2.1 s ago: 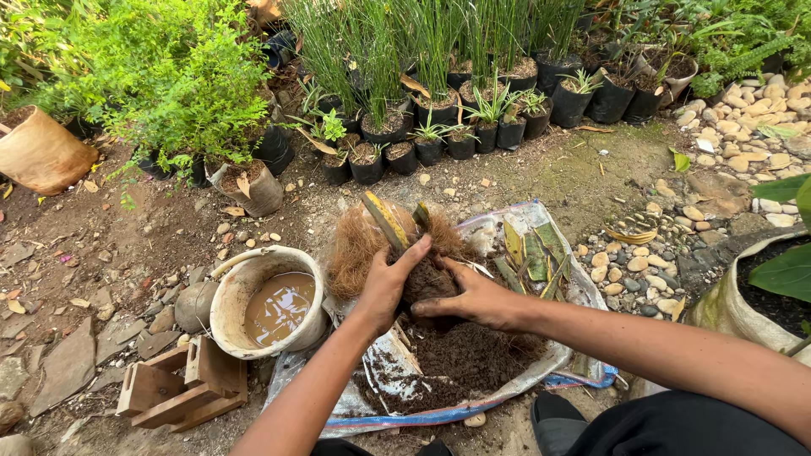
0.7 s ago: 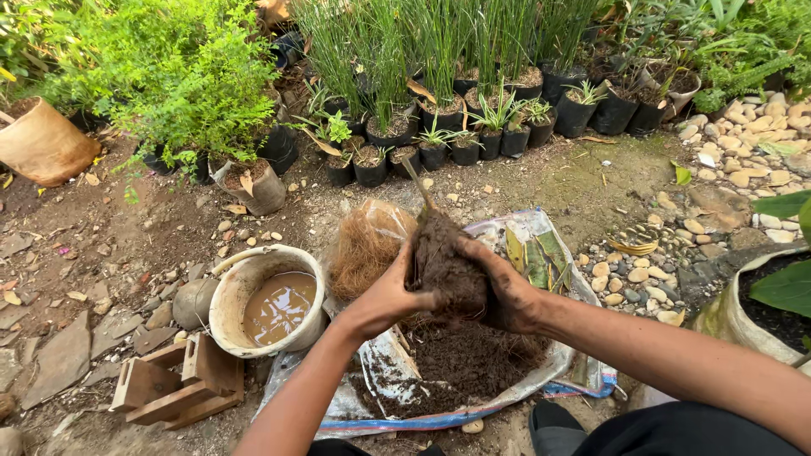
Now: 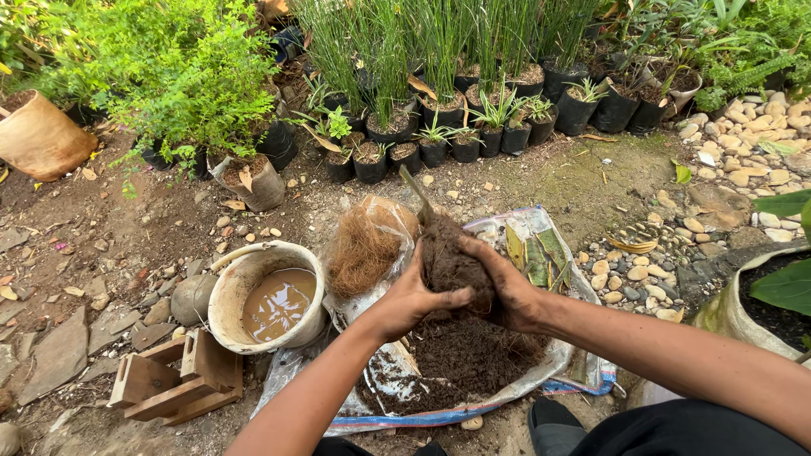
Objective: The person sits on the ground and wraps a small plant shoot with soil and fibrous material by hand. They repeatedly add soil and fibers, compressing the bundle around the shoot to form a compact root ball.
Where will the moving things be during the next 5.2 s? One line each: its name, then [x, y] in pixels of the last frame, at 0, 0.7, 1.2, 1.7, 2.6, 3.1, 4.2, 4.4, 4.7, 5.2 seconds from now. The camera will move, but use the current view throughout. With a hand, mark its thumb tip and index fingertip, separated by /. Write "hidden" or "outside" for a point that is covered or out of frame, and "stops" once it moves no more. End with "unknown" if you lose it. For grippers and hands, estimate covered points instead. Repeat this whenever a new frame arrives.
soil ball with snake plant cutting: [454, 263] [447, 257] [445, 257] [445, 264] [457, 273] [459, 264] [483, 284] [476, 267] [472, 288] [468, 240]
left hand: [460, 303]/[416, 244] [449, 290]/[419, 237] [431, 277]/[424, 241] [441, 275]/[404, 220] [504, 347]/[525, 319] [494, 337]/[512, 332] [509, 370]/[525, 365] [521, 341]/[517, 322] [512, 367]/[517, 359] [459, 276]/[430, 217]
right hand: [471, 245]/[446, 253] [457, 265]/[442, 272] [447, 287]/[439, 280] [476, 247]/[440, 253] [465, 250]/[442, 272] [474, 230]/[428, 253] [471, 223]/[467, 244] [486, 205]/[460, 238] [452, 229]/[457, 250] [507, 176]/[474, 200]

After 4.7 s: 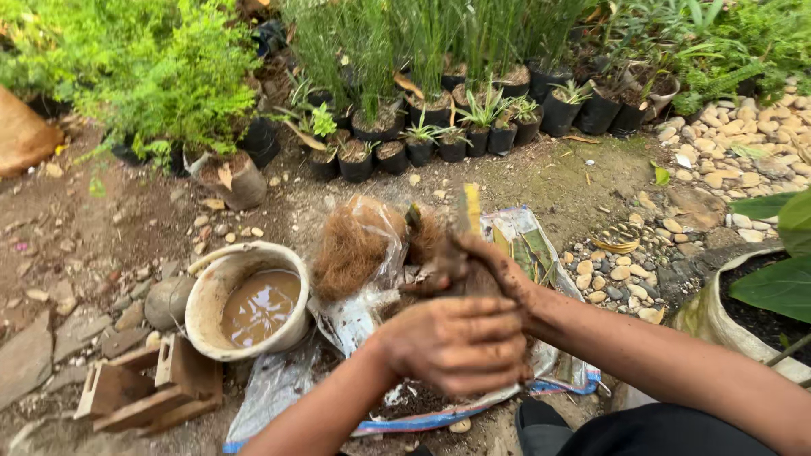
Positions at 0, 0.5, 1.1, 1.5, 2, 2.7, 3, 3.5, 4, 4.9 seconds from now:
soil ball with snake plant cutting: [475, 286] [470, 238] [419, 355] [426, 369] [415, 374] [416, 385] [413, 383] [415, 384] [413, 372] [409, 369]
left hand: [513, 367]/[519, 359] [461, 274]/[431, 214] [398, 343]/[424, 359] [406, 359]/[436, 377] [395, 363]/[426, 376] [397, 363]/[422, 377] [395, 363]/[420, 376] [396, 361]/[419, 372] [396, 353]/[417, 360] [394, 337]/[419, 344]
right hand: [456, 227]/[460, 248] [512, 174]/[477, 198] [456, 360]/[451, 334] [449, 382]/[440, 339] [466, 385]/[451, 371] [451, 358]/[444, 336] [459, 368]/[454, 348] [486, 381]/[451, 353] [489, 384]/[469, 374] [446, 323]/[445, 302]

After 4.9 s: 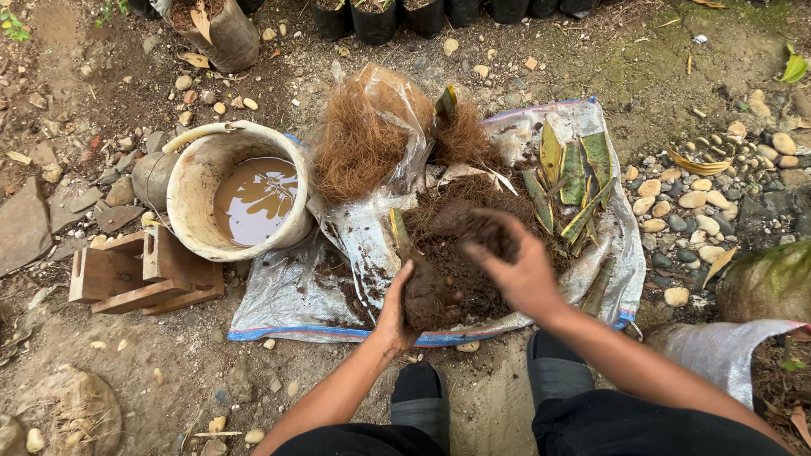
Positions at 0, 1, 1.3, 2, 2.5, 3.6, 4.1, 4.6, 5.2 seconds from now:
soil ball with snake plant cutting: [423, 296] [438, 295] [441, 292] [438, 297] [431, 299] stops
left hand: [407, 262]/[437, 267] [416, 263]/[439, 267] [450, 287]/[424, 272] [437, 280]/[428, 278] [422, 279]/[413, 280] [422, 278]/[419, 282] [414, 274]/[434, 280] stops
right hand: [475, 257]/[477, 228] [460, 291]/[452, 267] [460, 299]/[450, 288] [462, 301]/[449, 283] [478, 293]/[474, 266] [487, 313]/[468, 278] [511, 308]/[485, 295] [479, 273]/[468, 255] [456, 309]/[430, 272]

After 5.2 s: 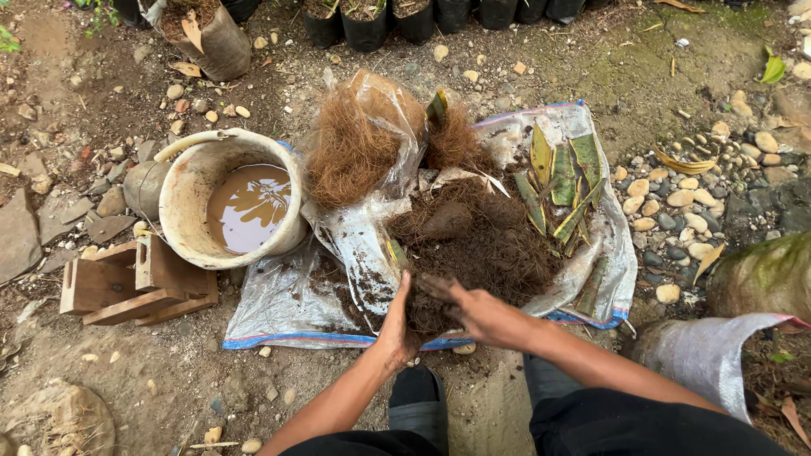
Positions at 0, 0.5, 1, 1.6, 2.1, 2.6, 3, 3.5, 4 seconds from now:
soil ball with snake plant cutting: [427, 308] [430, 310] [438, 302] [444, 301] [466, 307] [460, 304] [457, 299] [456, 302] [467, 315]
left hand: [404, 276]/[429, 286] [416, 282]/[440, 290] [433, 293]/[442, 290] [458, 325]/[437, 284] [493, 351]/[437, 270] [481, 342]/[429, 285] [474, 335]/[430, 284] [477, 337]/[447, 282] [487, 342]/[439, 291]
right hand: [450, 312]/[424, 275] [447, 339]/[432, 314] [456, 313]/[450, 305] [466, 312]/[460, 285] [478, 305]/[453, 281] [470, 305]/[454, 287] [469, 296]/[461, 282] [462, 305]/[459, 279] [467, 298]/[457, 289]

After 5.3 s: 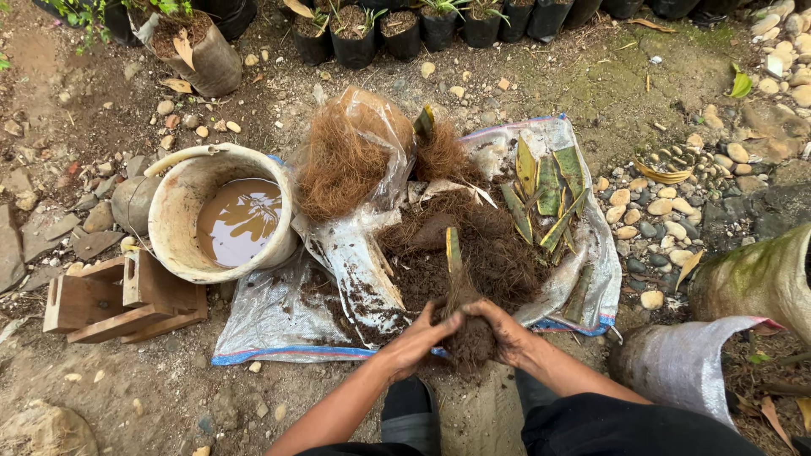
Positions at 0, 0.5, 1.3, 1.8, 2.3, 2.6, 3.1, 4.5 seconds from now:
soil ball with snake plant cutting: [466, 332] [461, 323] [460, 312] [462, 322] [463, 325] [463, 319] [467, 320] [471, 316]
left hand: [452, 325]/[432, 304] [455, 317]/[428, 291] [474, 352]/[493, 345] [468, 368]/[486, 305] [492, 378]/[498, 356] [479, 357]/[482, 345] [488, 373]/[503, 356] [493, 375]/[505, 347]
right hand: [470, 310]/[464, 308] [483, 289]/[452, 295] [467, 286]/[448, 306] [483, 278]/[444, 292] [471, 282]/[449, 301] [472, 279]/[452, 302] [472, 282]/[444, 301] [471, 275]/[443, 279]

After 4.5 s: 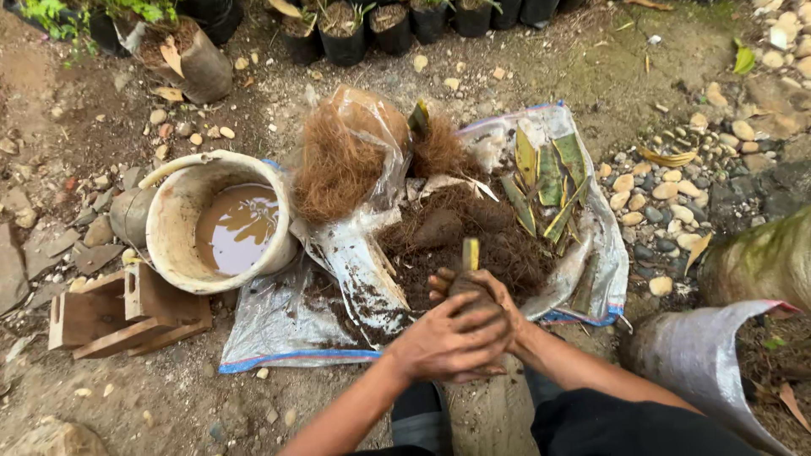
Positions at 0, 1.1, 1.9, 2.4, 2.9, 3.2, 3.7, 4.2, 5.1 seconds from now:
soil ball with snake plant cutting: [471, 312] [474, 315] [466, 306] [447, 275] [450, 301] [454, 292] [493, 302] [517, 285] [463, 171]
tuft of brown coconut fiber: hidden hidden hidden hidden hidden hidden [322, 192] [307, 176] [392, 155]
left hand: [496, 371]/[507, 342] [492, 372]/[502, 362] [498, 357]/[499, 347] [438, 290]/[418, 265] [421, 280]/[462, 290] [429, 287]/[442, 278] [357, 235]/[340, 222] [309, 193]/[298, 169] [345, 149]/[371, 121]
right hand: [470, 270]/[442, 275] [462, 273]/[466, 294] [458, 265]/[446, 288] [504, 258]/[467, 248] [507, 260]/[463, 266] [476, 281]/[474, 268] [501, 277]/[481, 282] [526, 255]/[505, 257] [461, 215]/[485, 104]

